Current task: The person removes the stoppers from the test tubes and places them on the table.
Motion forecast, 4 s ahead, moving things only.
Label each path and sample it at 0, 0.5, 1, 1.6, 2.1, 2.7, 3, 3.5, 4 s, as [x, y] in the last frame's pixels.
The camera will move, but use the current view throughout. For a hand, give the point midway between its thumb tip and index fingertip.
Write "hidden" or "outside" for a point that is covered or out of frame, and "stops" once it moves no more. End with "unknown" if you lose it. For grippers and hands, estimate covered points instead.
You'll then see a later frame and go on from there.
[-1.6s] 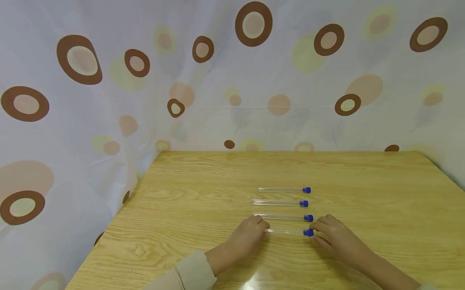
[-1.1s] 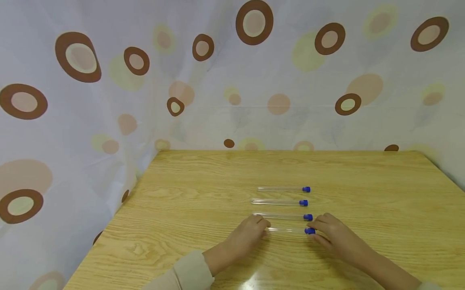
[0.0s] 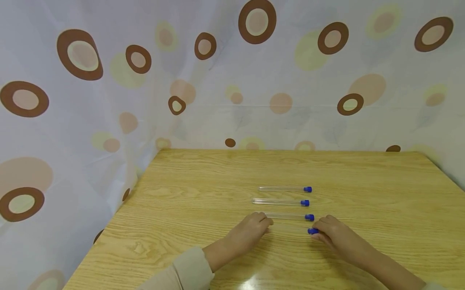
blue stopper: [313, 231] [314, 231] [315, 232] [316, 234] [316, 234] [318, 234] [320, 238] [319, 235] [319, 233]

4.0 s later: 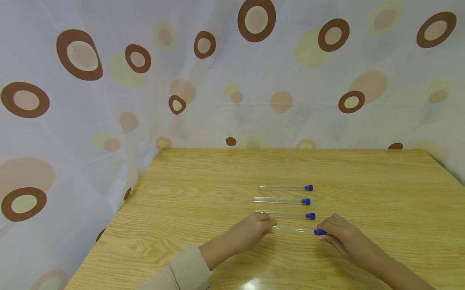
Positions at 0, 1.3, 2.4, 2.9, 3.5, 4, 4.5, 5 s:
right hand: [317, 231] [322, 232] [322, 241] [319, 239] [318, 234] stops

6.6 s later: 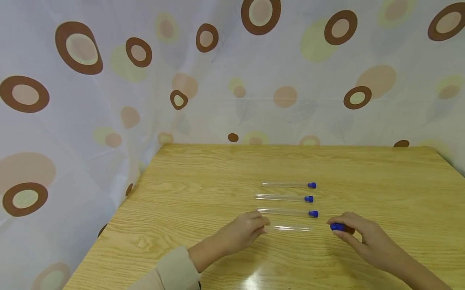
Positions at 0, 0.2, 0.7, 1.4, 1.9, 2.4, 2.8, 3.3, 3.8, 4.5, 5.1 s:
blue stopper: [337, 227] [338, 227] [346, 234] [348, 238] stops
left hand: [272, 225] [274, 226] [273, 226] [276, 227] [277, 229] [278, 231] [279, 233] [278, 231] [279, 230] [280, 231] [278, 226]
right hand: [331, 224] [334, 225] [343, 233] [345, 237] stops

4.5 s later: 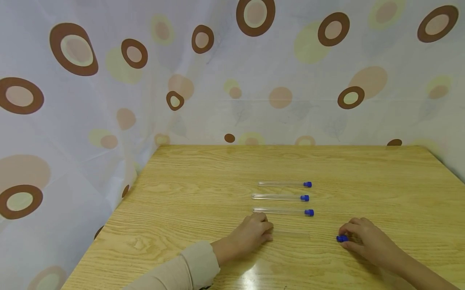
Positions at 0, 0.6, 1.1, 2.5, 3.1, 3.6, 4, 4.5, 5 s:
left hand: [276, 230] [275, 225] [269, 213] [267, 212] [266, 210] [267, 208] [268, 207] [268, 208] [271, 210]
right hand: [341, 239] [338, 236] [337, 224] [311, 214] [309, 214] [309, 213] [310, 212] stops

